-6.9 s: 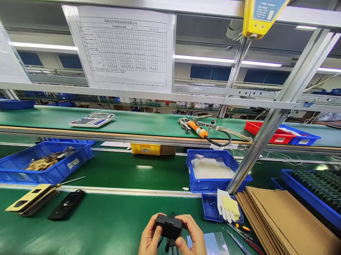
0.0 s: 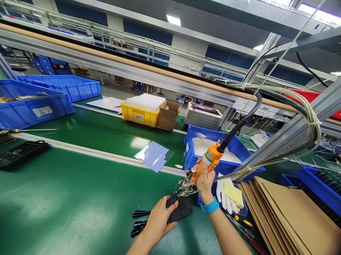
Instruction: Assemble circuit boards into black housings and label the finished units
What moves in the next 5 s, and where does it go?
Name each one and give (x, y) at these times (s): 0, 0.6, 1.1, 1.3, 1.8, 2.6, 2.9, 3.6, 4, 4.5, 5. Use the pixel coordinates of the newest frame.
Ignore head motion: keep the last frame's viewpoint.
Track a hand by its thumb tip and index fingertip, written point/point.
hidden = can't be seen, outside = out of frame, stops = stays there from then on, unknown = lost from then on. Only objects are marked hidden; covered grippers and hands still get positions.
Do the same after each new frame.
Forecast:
orange electric screwdriver: (207, 163) (250, 162) (223, 176) (221, 178) (235, 186) (214, 178) (215, 187) (209, 160) (206, 161) (204, 163) (243, 131)
left hand: (171, 225)/(178, 203) (171, 222)/(178, 201) (172, 224)/(177, 203) (172, 223)/(177, 202) (168, 225)/(175, 204) (175, 220)/(178, 201) (175, 219)/(177, 201) (175, 219)/(178, 201) (176, 221)/(178, 202) (176, 220)/(178, 201) (177, 215)/(176, 201)
right hand: (205, 164)/(199, 163) (249, 165)/(229, 155) (221, 177)/(212, 170) (218, 180)/(211, 176) (231, 187)/(221, 175) (210, 181)/(204, 174) (208, 193)/(204, 183) (207, 161)/(199, 156) (202, 164)/(196, 161) (201, 164)/(196, 160) (246, 134)/(227, 129)

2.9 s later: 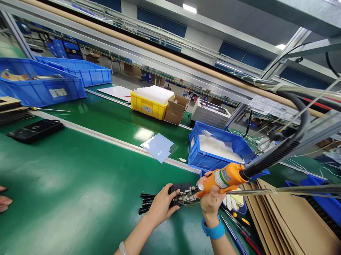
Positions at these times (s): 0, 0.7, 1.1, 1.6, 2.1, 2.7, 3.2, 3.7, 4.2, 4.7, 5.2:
orange electric screwdriver: (221, 180) (217, 154) (214, 155) (212, 157) (258, 128) (260, 151) (263, 149) (224, 150) (213, 154) (211, 159) (232, 148)
right hand: (214, 184)/(209, 176) (215, 155)/(207, 150) (210, 157)/(203, 154) (209, 157)/(204, 153) (261, 131)/(240, 125) (261, 152)/(243, 152) (261, 151)/(248, 143) (222, 152)/(212, 146) (211, 156)/(204, 152) (206, 161)/(202, 159) (229, 151)/(218, 143)

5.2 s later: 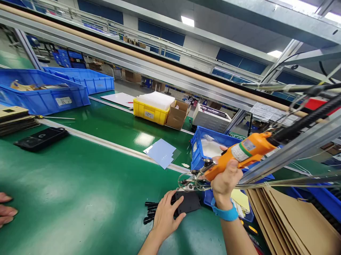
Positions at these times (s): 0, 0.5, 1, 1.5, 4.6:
black housing with two cables: (186, 203) (187, 204) (187, 204) (184, 206) (166, 184)
orange electric screwdriver: (238, 154) (211, 163) (210, 162) (201, 167) (242, 164)
left hand: (182, 212)/(184, 197) (183, 213)/(183, 198) (183, 213)/(184, 198) (184, 213)/(183, 198) (166, 198)/(167, 184)
right hand: (236, 158)/(223, 149) (208, 164)/(203, 159) (207, 164)/(202, 159) (195, 169)/(193, 165) (237, 159)/(228, 155)

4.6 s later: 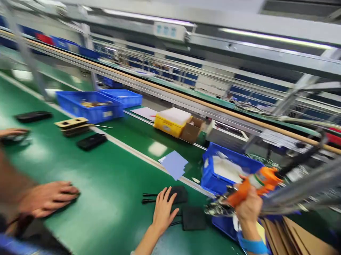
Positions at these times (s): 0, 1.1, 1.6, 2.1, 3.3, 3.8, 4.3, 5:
black housing with two cables: (193, 218) (199, 220) (198, 222) stops
orange electric screwdriver: (251, 186) (235, 186) (262, 196) (252, 205) hidden hidden (257, 197) (229, 187)
left hand: (176, 208)/(178, 194) (190, 230)/(198, 216) (191, 232)/(197, 220) (193, 233)/(196, 222) (186, 212)/(185, 209) unknown
right hand: (246, 180)/(238, 175) (233, 185)/(228, 183) (255, 198)/(245, 188) (250, 205)/(240, 197) unknown

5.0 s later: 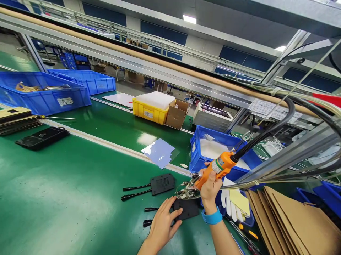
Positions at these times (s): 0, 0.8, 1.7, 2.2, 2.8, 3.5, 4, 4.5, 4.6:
black housing with two cables: (185, 209) (183, 207) (183, 206) (185, 208) (183, 208) (182, 207) (182, 206) (177, 207) (177, 207)
orange electric screwdriver: (215, 169) (250, 178) (220, 197) (212, 166) (207, 169) (185, 169) (242, 172) (214, 185) (213, 185)
right hand: (212, 169)/(207, 166) (247, 182)/(232, 170) (219, 202)/(213, 189) (211, 168)/(205, 161) (204, 171)/(198, 165) (180, 172)/(179, 173) (239, 177)/(221, 171) (211, 187)/(206, 178) (211, 188)/(206, 179)

